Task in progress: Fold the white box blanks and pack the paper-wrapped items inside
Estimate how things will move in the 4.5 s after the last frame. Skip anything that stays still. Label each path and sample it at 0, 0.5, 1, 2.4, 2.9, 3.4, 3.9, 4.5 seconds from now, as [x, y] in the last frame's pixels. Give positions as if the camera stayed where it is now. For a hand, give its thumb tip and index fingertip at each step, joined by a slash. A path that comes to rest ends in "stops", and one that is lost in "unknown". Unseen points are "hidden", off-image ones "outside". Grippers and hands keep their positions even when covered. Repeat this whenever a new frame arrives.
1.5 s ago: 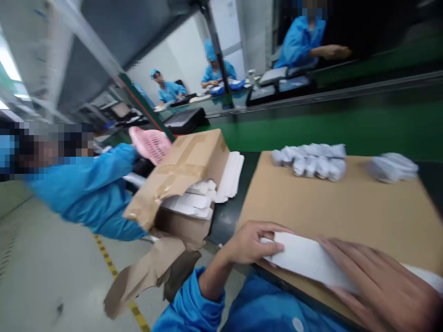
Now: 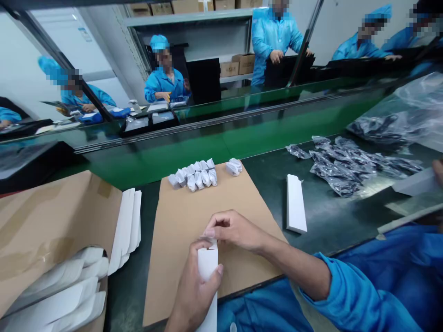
white cardboard box blank: [208, 284] [207, 285] [210, 286] [186, 264] [184, 265] [184, 269] [188, 266] [187, 266]
paper-wrapped item: [232, 169] [232, 169] [232, 169] [233, 208] [221, 246] [217, 245] hidden hidden
left hand: [216, 263]/[207, 249] [217, 262]/[190, 230] [217, 271]/[196, 237] [208, 258]/[224, 252] [205, 263]/[223, 260] [210, 264]/[221, 260] [218, 244]/[226, 230] [187, 282]/[181, 257]
right hand: [201, 236]/[206, 238] [206, 248]/[198, 246] [209, 270]/[200, 263] [240, 218]/[236, 207] [228, 253]/[215, 240] [226, 250]/[213, 234] [215, 243]/[210, 220] [215, 245]/[208, 226]

